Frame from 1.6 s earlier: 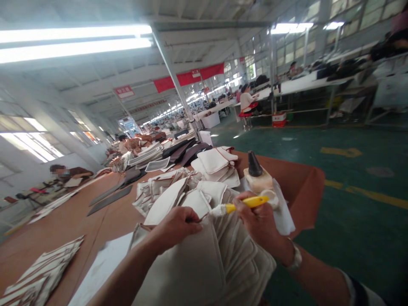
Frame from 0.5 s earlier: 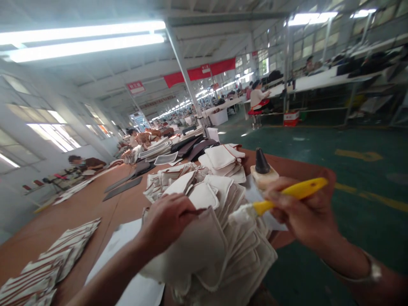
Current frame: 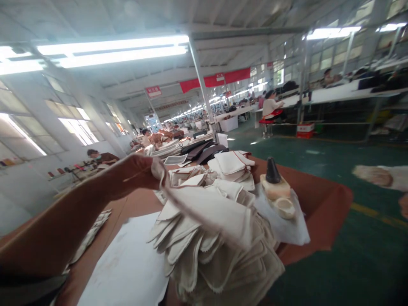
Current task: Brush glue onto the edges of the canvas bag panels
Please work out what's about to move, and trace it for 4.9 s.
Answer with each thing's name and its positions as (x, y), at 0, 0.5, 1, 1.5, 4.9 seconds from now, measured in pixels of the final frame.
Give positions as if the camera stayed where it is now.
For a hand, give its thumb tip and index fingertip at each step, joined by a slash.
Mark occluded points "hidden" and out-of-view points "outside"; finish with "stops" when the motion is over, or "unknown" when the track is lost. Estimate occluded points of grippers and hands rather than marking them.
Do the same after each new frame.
yellow-handled glue brush: (266, 203) (250, 199) (236, 196) (226, 197) (320, 206)
cream canvas bag panel: (207, 211) (189, 248) (199, 259) (198, 259) (101, 216)
left hand: (167, 183)/(166, 184) (189, 207)/(189, 211) (202, 215)/(201, 215) (205, 220)/(205, 222) (195, 213)/(197, 211)

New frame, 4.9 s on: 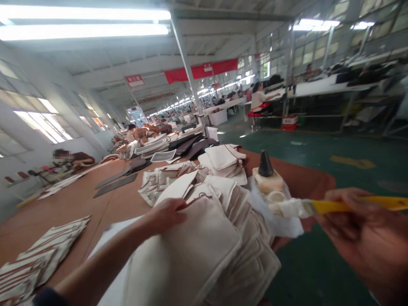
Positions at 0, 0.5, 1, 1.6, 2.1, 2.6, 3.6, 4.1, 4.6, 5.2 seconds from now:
yellow-handled glue brush: (331, 207) (265, 190) (271, 196) (239, 198) (240, 193) (265, 204) (297, 193) (312, 188) (262, 190) (255, 180)
cream canvas bag panel: (184, 255) (199, 259) (201, 259) (205, 262) (209, 267) (200, 284) (184, 238) (203, 251) (209, 241) (211, 237)
left hand: (185, 218)/(186, 215) (207, 218)/(200, 194) (211, 223)/(212, 209) (210, 223)/(208, 222) (211, 229)/(212, 229) (215, 246)/(219, 244) (116, 149)/(145, 179) (219, 209)/(216, 203) (224, 206)/(217, 190) (227, 204)/(226, 208)
right hand: (340, 190)/(338, 208) (266, 180)/(266, 185) (272, 186)/(272, 192) (236, 189)/(238, 193) (236, 187)/(237, 191) (256, 202)/(254, 207) unknown

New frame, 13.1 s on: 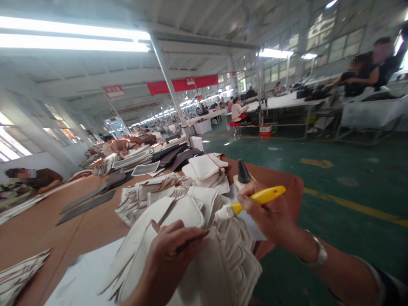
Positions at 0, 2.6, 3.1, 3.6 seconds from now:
yellow-handled glue brush: (249, 202) (247, 205) (196, 207) (190, 218)
cream canvas bag panel: (188, 270) (158, 295) (172, 289) (176, 295)
left hand: (202, 237)/(204, 237) (140, 256)/(138, 257) (152, 252)/(160, 250) (165, 255)/(168, 262)
right hand: (243, 195)/(245, 203) (244, 193)/(250, 192) (187, 198)/(195, 202) (183, 213)/(187, 218)

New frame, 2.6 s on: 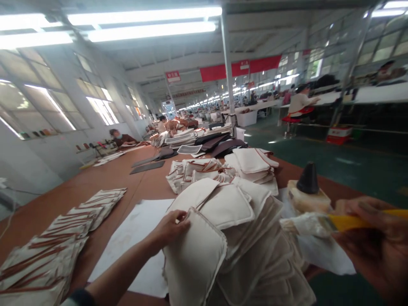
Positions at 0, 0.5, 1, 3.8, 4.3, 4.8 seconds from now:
yellow-handled glue brush: (344, 223) (274, 200) (270, 210) hidden hidden (339, 225)
cream canvas bag panel: (194, 257) (215, 261) (220, 268) (135, 194) stops
cream canvas bag panel: (193, 195) (193, 195) (193, 195) (195, 201) (194, 199) (206, 206)
left hand: (191, 221)/(187, 220) (212, 224)/(214, 225) (224, 232)/(224, 239) (197, 185)/(194, 183) (199, 180)/(198, 180) unknown
right hand: (345, 206)/(355, 209) (267, 187)/(270, 194) (262, 201)/(265, 209) unknown

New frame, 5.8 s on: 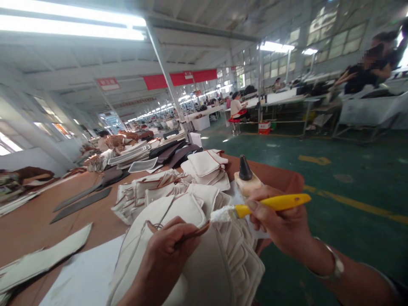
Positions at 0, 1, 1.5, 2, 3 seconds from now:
yellow-handled glue brush: (258, 207) (260, 222) (263, 200) (265, 186) (219, 200)
cream canvas bag panel: (185, 270) (153, 291) (173, 240) (154, 279) (168, 282)
left hand: (200, 234)/(202, 240) (203, 263)/(210, 256) (118, 163)/(135, 163) (149, 218)/(149, 224) (179, 234)/(179, 233)
right hand: (254, 204)/(253, 210) (254, 216)/(258, 224) unknown

